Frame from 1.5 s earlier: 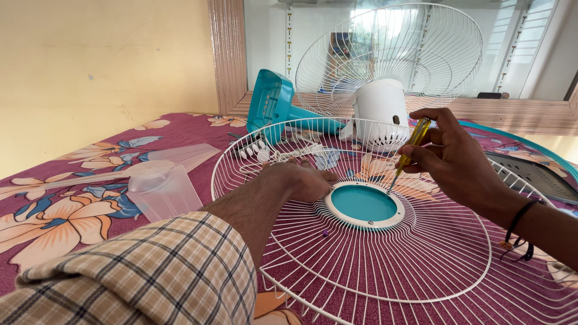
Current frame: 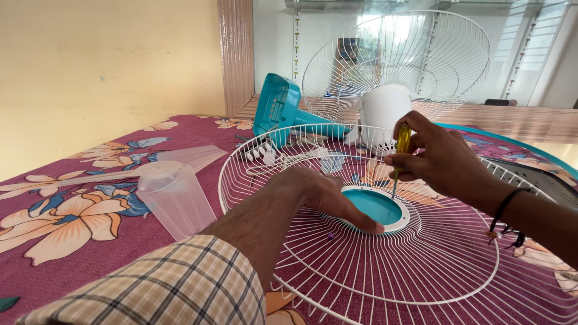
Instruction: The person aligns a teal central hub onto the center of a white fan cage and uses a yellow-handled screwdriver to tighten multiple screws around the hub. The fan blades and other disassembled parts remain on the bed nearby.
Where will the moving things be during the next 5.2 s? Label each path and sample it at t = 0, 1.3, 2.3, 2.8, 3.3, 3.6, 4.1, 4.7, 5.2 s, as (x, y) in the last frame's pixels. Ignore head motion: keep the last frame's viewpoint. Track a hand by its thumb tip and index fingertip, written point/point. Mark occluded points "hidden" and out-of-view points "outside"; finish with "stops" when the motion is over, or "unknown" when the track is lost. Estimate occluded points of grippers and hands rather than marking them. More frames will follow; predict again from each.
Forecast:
yellow-handled screwdriver: (400, 155) (421, 138) (423, 156) (420, 155) (409, 156) (404, 158) (402, 157) (416, 162) (432, 149)
left hand: (377, 231)/(335, 193) (388, 239)/(356, 171) (388, 234)/(336, 197) (388, 233)/(338, 194) (388, 237)/(337, 207) (388, 239)/(341, 209) (389, 238)/(342, 211) (390, 239)/(341, 209) (390, 237)/(337, 199)
right hand: (383, 157)/(399, 142) (416, 133)/(427, 106) (424, 147)/(429, 128) (424, 148)/(425, 128) (405, 151)/(410, 131) (401, 155)/(403, 140) (391, 155)/(401, 134) (396, 161)/(431, 151) (435, 145)/(446, 119)

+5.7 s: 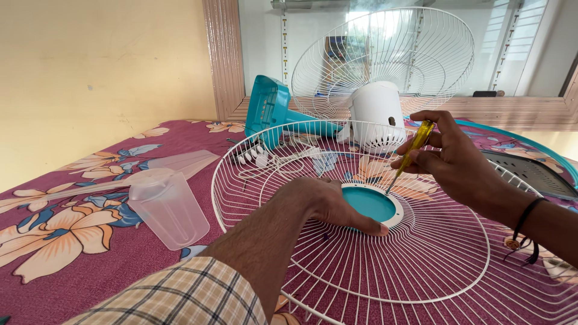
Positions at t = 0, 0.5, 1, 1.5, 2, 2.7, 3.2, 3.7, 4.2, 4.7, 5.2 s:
yellow-handled screwdriver: (411, 153) (410, 154) (411, 152) (400, 152) (391, 156) (400, 154) (424, 143) (419, 143) (407, 165) (396, 176) (397, 176)
left hand: (383, 234)/(331, 197) (383, 233)/(333, 196) (382, 234)/(330, 195) (383, 234)/(334, 203) (384, 237)/(339, 207) (384, 236)/(338, 205) (379, 238)/(330, 203) (350, 215)/(334, 178) (361, 229)/(317, 192) (362, 233)/(313, 211) (363, 230)/(313, 207)
right hand: (412, 149)/(412, 120) (408, 149)/(411, 122) (405, 148)/(416, 122) (395, 152)/(402, 124) (379, 157)/(387, 135) (383, 154)/(408, 134) (414, 138)/(429, 127) (416, 141)/(418, 118) (409, 163)/(406, 128) (405, 174)/(393, 138) (396, 173)/(391, 134)

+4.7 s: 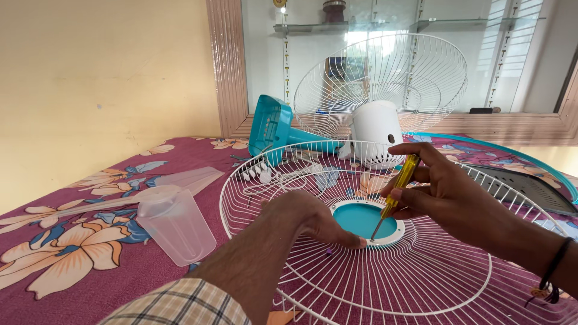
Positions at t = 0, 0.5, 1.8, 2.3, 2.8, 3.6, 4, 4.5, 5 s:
yellow-handled screwdriver: (396, 192) (396, 192) (386, 194) (396, 191) (402, 184) (389, 191) (376, 194) (396, 181) (398, 187)
left hand: (363, 248)/(316, 226) (364, 245)/(316, 222) (365, 245)/(318, 227) (363, 244)/(316, 215) (362, 244)/(318, 208) (362, 243)/(316, 205) (361, 244)/(316, 213) (361, 244)/(317, 204) (362, 244)/(316, 203)
right hand: (403, 190)/(392, 155) (394, 190)/(390, 152) (376, 193)/(383, 171) (379, 188)/(390, 194) (405, 182)/(405, 148) (386, 190)/(387, 156) (368, 197)/(368, 161) (383, 174)/(414, 153) (396, 188)/(392, 149)

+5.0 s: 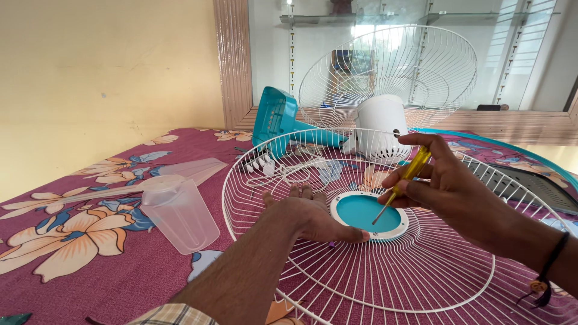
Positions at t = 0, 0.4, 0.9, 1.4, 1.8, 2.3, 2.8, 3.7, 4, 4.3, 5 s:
yellow-handled screwdriver: (404, 181) (404, 187) (401, 188) (388, 185) (389, 187) (398, 188) (419, 171) (398, 186) (397, 185) (391, 186) (378, 187)
right hand: (402, 183)/(399, 144) (405, 187)/(401, 149) (402, 184)/(398, 145) (385, 191)/(379, 153) (375, 188)/(380, 161) (378, 186)/(405, 162) (411, 172)/(429, 141) (402, 193)/(399, 139) (401, 192)/(397, 139) (392, 194)/(383, 141) (370, 192)/(370, 164)

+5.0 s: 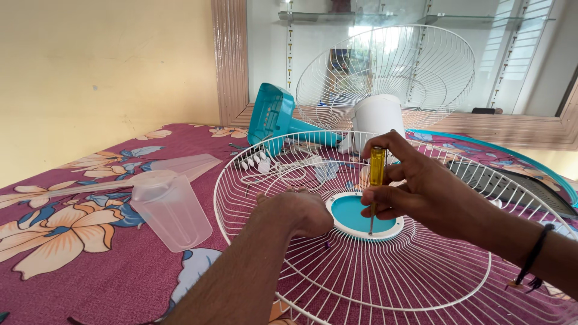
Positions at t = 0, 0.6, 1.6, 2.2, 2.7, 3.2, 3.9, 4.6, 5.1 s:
yellow-handled screwdriver: (375, 187) (396, 186) (409, 172) (399, 186) (396, 187) (382, 185) (374, 185) (409, 176) (403, 187)
left hand: (329, 217)/(318, 203) (326, 218)/(313, 194) (334, 213)/(313, 191) (326, 189)/(327, 165) (320, 202)/(324, 175) (324, 207)/(322, 183) (322, 203)/(323, 186) (327, 201)/(328, 180) (325, 164)/(344, 147)
right hand: (367, 192)/(367, 163) (381, 180)/(401, 165) (414, 166)/(420, 136) (402, 181)/(398, 143) (396, 181)/(395, 145) (381, 180)/(372, 150) (360, 186)/(375, 155) (409, 172)/(407, 140) (404, 187)/(404, 153)

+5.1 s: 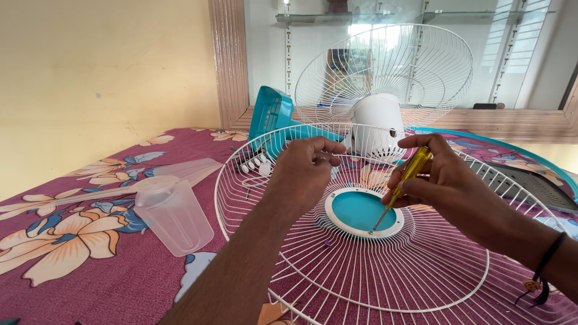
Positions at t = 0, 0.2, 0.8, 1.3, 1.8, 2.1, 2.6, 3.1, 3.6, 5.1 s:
yellow-handled screwdriver: (402, 185) (400, 186) (394, 186) (400, 180) (395, 187) (385, 185) (365, 182) (409, 164) (404, 178) (371, 185)
left hand: (323, 163)/(342, 146) (317, 157)/(333, 137) (334, 165)/(346, 148) (361, 237)/(333, 186) (355, 256)/(325, 201) (355, 251)/(326, 199) (354, 244)/(330, 199) (351, 236)/(322, 192) (331, 190)/(324, 162) (317, 180)/(312, 153)
right hand: (402, 184)/(402, 151) (400, 186)/(400, 153) (390, 183)/(395, 153) (392, 174)/(403, 145) (387, 184)/(390, 150) (373, 186)/(373, 156) (345, 185)/(370, 170) (401, 157)/(416, 132) (403, 179)/(406, 137) (361, 188)/(354, 164)

